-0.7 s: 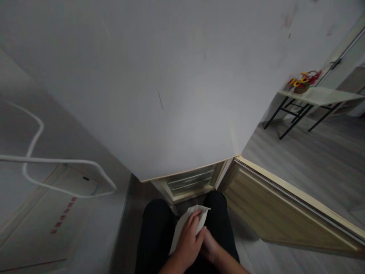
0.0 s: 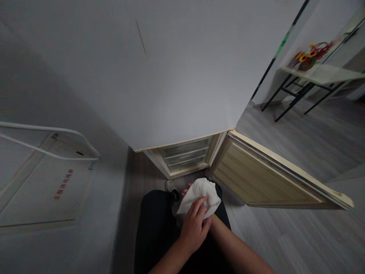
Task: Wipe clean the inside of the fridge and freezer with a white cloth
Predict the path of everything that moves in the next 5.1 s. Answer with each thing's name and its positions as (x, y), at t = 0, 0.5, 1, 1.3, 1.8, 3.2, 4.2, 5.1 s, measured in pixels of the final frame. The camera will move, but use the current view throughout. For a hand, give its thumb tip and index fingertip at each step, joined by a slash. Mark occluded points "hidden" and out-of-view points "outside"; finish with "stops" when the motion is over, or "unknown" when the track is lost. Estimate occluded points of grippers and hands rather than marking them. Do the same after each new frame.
white cloth: (201, 196) (180, 203) (204, 197) (196, 191) (205, 194) (210, 195) (177, 169) (185, 155)
white plastic freezer drawer: (186, 150) (186, 150) (186, 150) (186, 150) (186, 150) (192, 161) stops
left hand: (208, 217)/(210, 214) (196, 210)/(199, 207) (207, 213)/(209, 205) (207, 203)/(208, 199) (188, 177)/(185, 174) (193, 178)/(195, 182) (177, 174)/(169, 164) (178, 175)/(172, 167)

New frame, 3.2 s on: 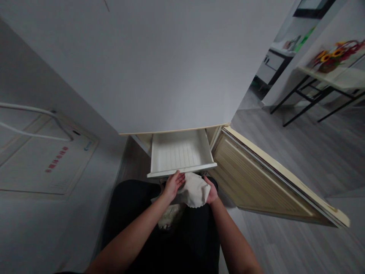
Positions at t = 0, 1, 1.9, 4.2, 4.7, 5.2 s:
white cloth: (194, 190) (168, 160) (179, 147) (160, 150) (178, 157) (197, 164)
left hand: (180, 171)/(181, 175) (165, 165)/(159, 154) (166, 165)/(161, 157) (163, 166)/(158, 154) stops
right hand: (202, 177)/(193, 181) (159, 156)/(161, 150) (174, 148)/(181, 139) (157, 146)/(155, 147) (152, 164)/(154, 163) (199, 167)/(202, 168)

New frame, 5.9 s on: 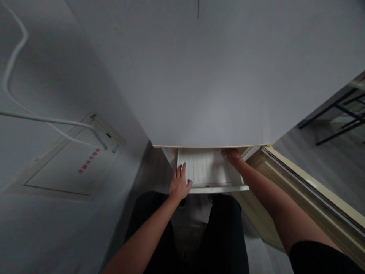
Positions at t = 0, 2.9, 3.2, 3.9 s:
white cloth: (225, 154) (229, 181) (230, 181) (235, 183)
right hand: (226, 151)/(223, 149) (227, 191)/(231, 182) (227, 190)/(230, 182) (235, 192)/(235, 184)

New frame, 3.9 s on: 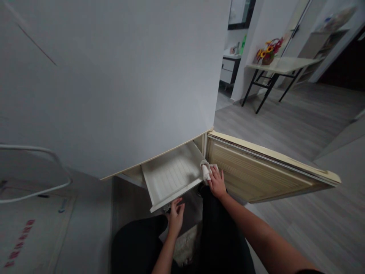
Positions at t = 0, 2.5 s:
white cloth: (206, 171) (163, 207)
left hand: (183, 203)/(180, 201) (159, 194)/(159, 196)
right hand: (209, 179)/(206, 172) (168, 195)/(167, 198)

